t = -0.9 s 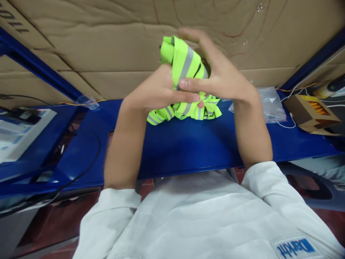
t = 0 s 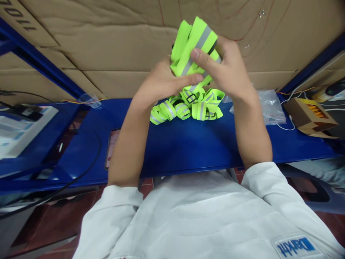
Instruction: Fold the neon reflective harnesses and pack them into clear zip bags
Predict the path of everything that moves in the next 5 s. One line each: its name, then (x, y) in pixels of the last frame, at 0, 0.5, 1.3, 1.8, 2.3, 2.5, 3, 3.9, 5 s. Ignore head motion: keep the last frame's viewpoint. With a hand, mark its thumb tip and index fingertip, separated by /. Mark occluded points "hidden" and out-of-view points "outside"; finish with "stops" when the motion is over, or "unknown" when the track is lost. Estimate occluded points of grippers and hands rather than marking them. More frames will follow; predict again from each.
neon reflective harness: (194, 52) (184, 43) (191, 60) (208, 99) (207, 104) (206, 101) (205, 92) (203, 105) (209, 104)
clear zip bag: (234, 90) (234, 90) (234, 91) (220, 78) (224, 81) (222, 79) (223, 74) (229, 82) (230, 71)
left hand: (206, 76)/(198, 67) (204, 65)/(178, 27) (203, 71)/(183, 41) (213, 107)/(210, 87) (211, 113)/(209, 89) (211, 108)/(206, 89) (211, 97)/(203, 80) (202, 116)/(205, 74) (209, 115)/(210, 88)
right hand: (190, 49)/(188, 53) (197, 41)/(195, 54) (233, 96)/(236, 94) (223, 93)/(220, 93) (222, 98)/(219, 99) (221, 100)/(218, 100) (221, 99)/(222, 99) (223, 101)/(219, 101) (229, 100)/(223, 98)

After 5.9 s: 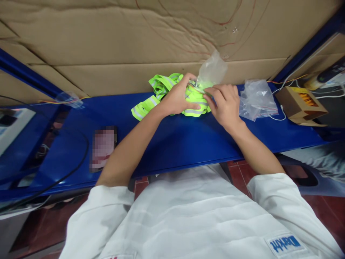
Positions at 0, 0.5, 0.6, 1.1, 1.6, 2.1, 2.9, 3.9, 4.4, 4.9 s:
neon reflective harness: (196, 99) (197, 99) (197, 100) (196, 98) (203, 91) (213, 89) (218, 90) (218, 90) (216, 89) (204, 88)
clear zip bag: (211, 73) (208, 76) (210, 78) (217, 85) (220, 58) (215, 57) (208, 51) (203, 71) (201, 72) (199, 59)
left hand: (199, 110)/(197, 82) (200, 109)/(196, 86) (202, 109)/(198, 88) (199, 111)/(199, 90) (210, 96)/(197, 76) (203, 82)/(212, 69) (204, 90)/(207, 81) (204, 93)/(205, 97) (211, 100)/(206, 105) (202, 79)/(202, 74)
right hand: (204, 97)/(203, 91) (199, 103)/(199, 97) (200, 102)/(198, 96) (199, 109)/(192, 105) (208, 100)/(216, 81) (220, 85)/(225, 76) (226, 77)/(223, 72) (223, 81)/(220, 74) (223, 80)/(226, 76) (208, 98)/(217, 73)

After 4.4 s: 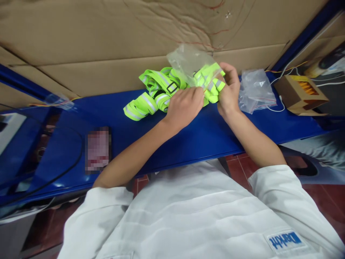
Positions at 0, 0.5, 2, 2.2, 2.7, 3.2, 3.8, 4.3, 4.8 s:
neon reflective harness: (209, 82) (196, 81) (197, 81) (206, 84) (190, 102) (178, 123) (180, 124) (181, 125) (184, 125)
clear zip bag: (191, 63) (187, 49) (202, 80) (212, 81) (190, 94) (178, 116) (179, 117) (182, 118) (184, 118)
left hand: (204, 94)/(200, 100) (193, 71)/(193, 65) (207, 83)/(209, 92) unknown
right hand: (216, 71)/(219, 67) (199, 92)/(207, 64) (201, 80)/(215, 78) (213, 66)/(218, 75) (209, 78)/(211, 80) (196, 99)/(198, 96) (196, 101)/(200, 100) (194, 104)/(198, 102) (195, 103)/(198, 104)

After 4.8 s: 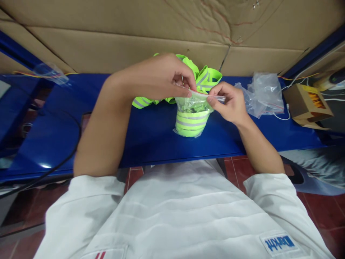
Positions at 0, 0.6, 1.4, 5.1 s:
neon reflective harness: (192, 121) (197, 121) (202, 122) (103, 59)
clear zip bag: (193, 114) (199, 114) (204, 114) (102, 51)
neon reflective harness: (147, 101) (147, 101) (147, 101) (144, 93)
left hand: (191, 94)/(192, 94) (204, 95)/(200, 95) (210, 97)/(204, 96) (156, 96)/(151, 85)
right hand: (207, 99)/(209, 100) (207, 101)/(212, 102) (206, 103)/(212, 100) (226, 90)/(230, 80)

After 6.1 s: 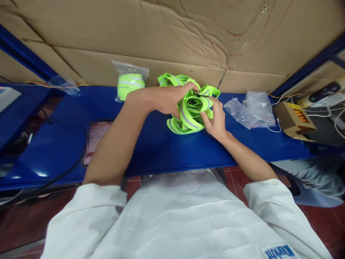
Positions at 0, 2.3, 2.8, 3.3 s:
neon reflective harness: (190, 113) (185, 91) (192, 84) (184, 100)
left hand: (186, 117)/(199, 93) (192, 23)/(182, 35) (212, 29)/(193, 33) (196, 46)/(199, 30)
right hand: (200, 112)/(201, 98) (194, 67)/(192, 39) (206, 25)/(202, 42) (205, 32)/(224, 67)

